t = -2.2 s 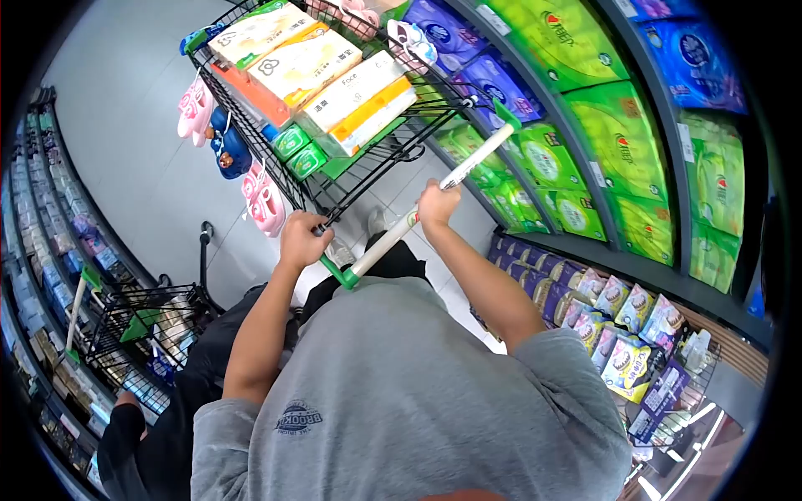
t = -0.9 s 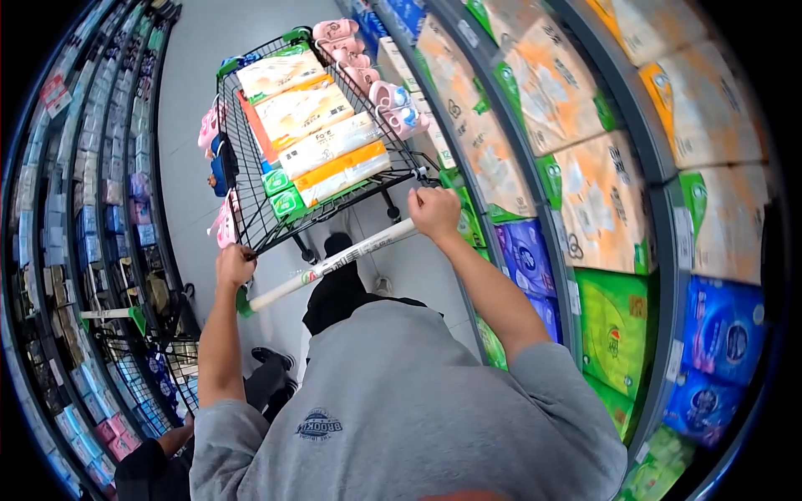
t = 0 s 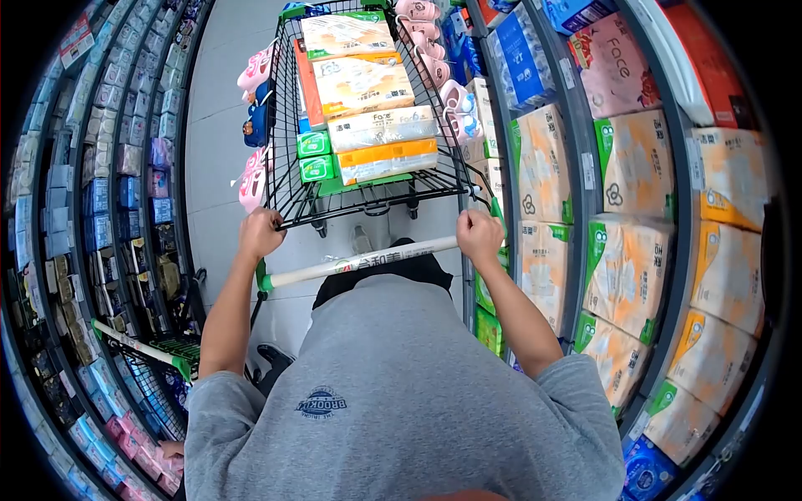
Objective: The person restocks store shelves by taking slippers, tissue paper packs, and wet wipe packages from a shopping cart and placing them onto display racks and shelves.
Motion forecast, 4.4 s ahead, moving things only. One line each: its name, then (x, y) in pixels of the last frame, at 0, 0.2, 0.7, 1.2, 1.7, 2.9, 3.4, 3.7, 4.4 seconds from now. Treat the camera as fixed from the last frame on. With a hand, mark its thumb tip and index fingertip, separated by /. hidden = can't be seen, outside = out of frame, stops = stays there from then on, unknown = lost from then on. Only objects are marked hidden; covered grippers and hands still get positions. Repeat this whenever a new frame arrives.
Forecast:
black wire shopping cart: (370, 150) (364, 118) (361, 49) (353, 23) (346, 2) stops
orange-trimmed tissue pack: (381, 128) (381, 128) (381, 128) (381, 128) (349, 43) outside outside outside (716, 108)
left hand: (280, 230)/(279, 224) (278, 204)/(275, 197) (268, 151)/(267, 145) (255, 107)/(248, 99) (314, 35)/(304, 42) outside unknown
right hand: (464, 213)/(467, 223) (462, 183)/(466, 192) (443, 123)/(450, 136) (412, 107)/(430, 126) (385, 40)/(378, 17) outside unknown

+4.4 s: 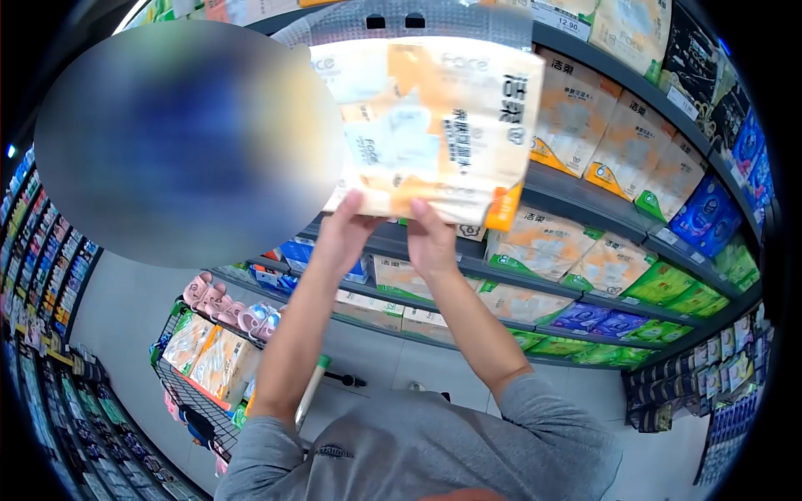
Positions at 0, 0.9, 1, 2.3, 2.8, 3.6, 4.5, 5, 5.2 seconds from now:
orange-trimmed tissue pack: (420, 132) (447, 155) (457, 121) (488, 95) (475, 91) (465, 104) stops
orange-trimmed tissue pack: (248, 398) (248, 398) (248, 398) (248, 398) (248, 398) (248, 398) (259, 390) (275, 390) (277, 389)
left hand: (351, 190)/(367, 174) (402, 191)/(395, 166) (413, 162)/(405, 140) (455, 126)/(451, 103) (452, 111)/(433, 87) (354, 297)/(341, 286) (240, 412)/(241, 417) (244, 406)/(260, 412) (249, 405)/(264, 412)
right hand: (408, 202)/(425, 169) (487, 167)/(501, 124) (509, 145)/(526, 101) (526, 133)/(536, 112) (508, 114)/(516, 103) (413, 265)/(409, 260) (258, 367)/(257, 357) (275, 358)/(280, 356) (274, 354)/(283, 352)

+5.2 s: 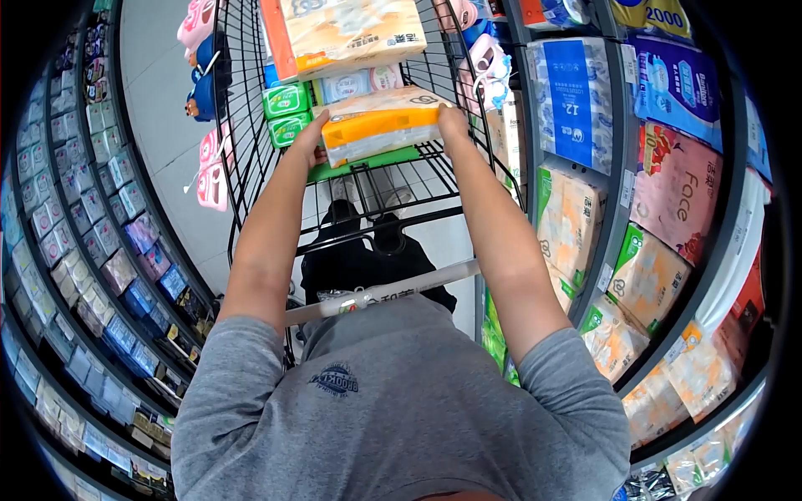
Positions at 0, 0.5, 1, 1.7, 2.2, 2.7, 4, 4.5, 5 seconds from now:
orange-trimmed tissue pack: (382, 127) (380, 126) (380, 152) (673, 326) (647, 434) (634, 449) (639, 424) (649, 421) (649, 421)
left hand: (329, 109)/(330, 128) (326, 115)/(333, 123) (294, 149)/(286, 143) (723, 305)/(697, 216) (657, 433)/(679, 419) (634, 452)/(644, 459) (638, 403)/(643, 404) (389, 282)/(380, 274) (382, 292)/(376, 285)
right hand: (441, 105)/(444, 108) (440, 100)/(438, 109) (466, 126)/(470, 134) (646, 343)/(656, 289) (625, 436)/(643, 419) (628, 438)/(639, 444) (645, 407)/(646, 412) (469, 288)/(468, 282) (505, 274)/(505, 273)

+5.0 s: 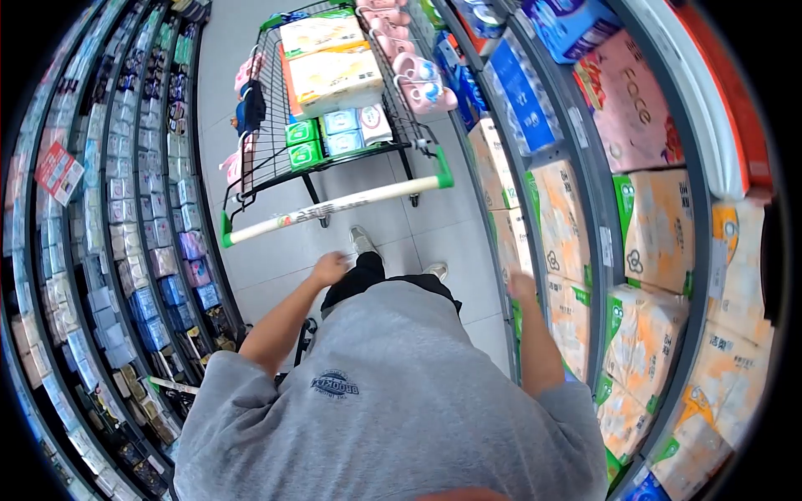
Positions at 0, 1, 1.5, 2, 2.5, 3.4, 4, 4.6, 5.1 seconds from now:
orange-trimmed tissue pack: (335, 78) (335, 78) (331, 75) (316, 92) (305, 89) (684, 339) outside (677, 476) (688, 461)
left hand: (347, 267)/(345, 264) (291, 131)/(286, 134) (318, 96)/(319, 117) (314, 107)/(317, 119) (285, 89)/(285, 103) (687, 316)/(723, 214) unknown
right hand: (505, 287)/(506, 288) (368, 102)/(382, 102) (362, 84)/(380, 84) (342, 79)/(356, 70) (321, 76)/(329, 90) (677, 405)/(692, 352) unknown

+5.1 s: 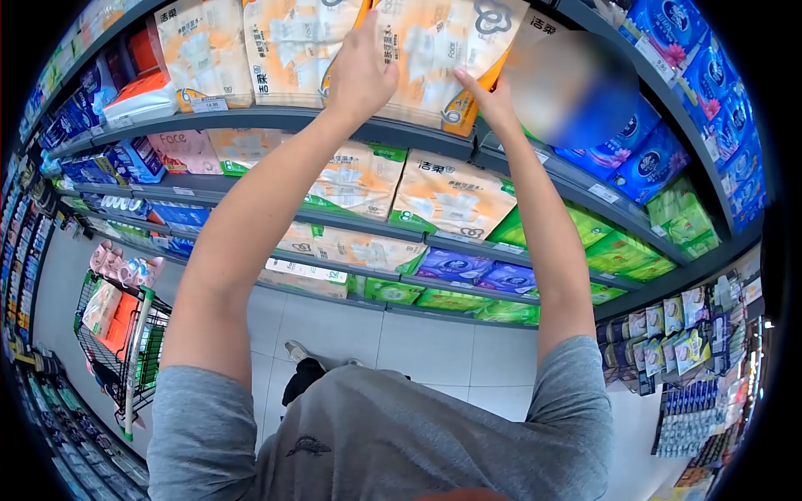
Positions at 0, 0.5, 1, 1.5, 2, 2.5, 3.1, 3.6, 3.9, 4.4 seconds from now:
black wire shopping cart: (125, 336) (125, 336) (125, 336) (125, 336) (109, 344) (107, 328) (104, 308) stops
orange-trimmed tissue pack: (439, 56) (421, 70) (427, 43) stops
left hand: (393, 63)/(378, 20) (372, 114)/(369, 81) (271, 454)/(270, 455) (209, 413)/(210, 414) (117, 349)/(115, 347) (118, 334)/(117, 349) (108, 326)/(113, 331) (100, 302)/(110, 309) (108, 308)/(111, 311) (91, 324)/(95, 327)
right hand: (457, 73)/(471, 69) (446, 81)/(471, 71) (391, 380)/(399, 378) (238, 281)/(245, 282) (117, 309)/(120, 309) (118, 309)/(123, 310) (116, 290)/(119, 291) (111, 298)/(113, 299) (118, 313)/(123, 318) (112, 300)/(126, 311)

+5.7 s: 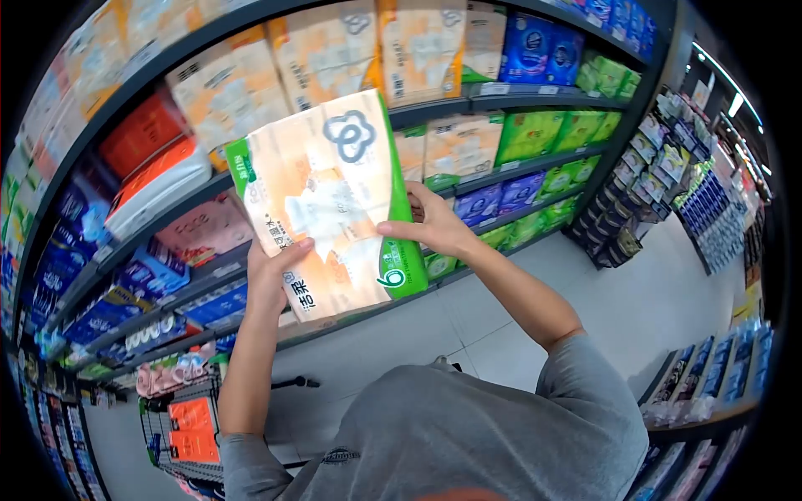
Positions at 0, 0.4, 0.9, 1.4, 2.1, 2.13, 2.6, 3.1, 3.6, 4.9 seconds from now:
black wire shopping cart: (194, 432) (194, 432) (194, 432) (194, 432) (194, 432) (194, 432) (194, 432) (194, 432) (194, 432) (210, 436)
green-trimmed tissue pack: (332, 207) (528, 106) (570, 67) (514, 48) (484, 44) (483, 44) (488, 43) (488, 61) (488, 61) hidden
left hand: (310, 244)/(293, 218) (506, 129)/(477, 89) (553, 69)/(546, 51) (501, 56)/(493, 41) (481, 61)/(490, 52) (479, 64)/(488, 56) (495, 76)/(498, 64) (454, 384)/(449, 389) (445, 326)/(441, 331) (231, 448)/(220, 447)
right hand: (381, 231)/(390, 189) (540, 143)/(540, 124) (578, 83)/(582, 77) (530, 63)/(531, 53) (506, 59)/(508, 53) (507, 59)/(508, 54) (509, 69)/(515, 54) (557, 328)/(558, 329) (543, 286)/(546, 289) (294, 357)/(306, 359)

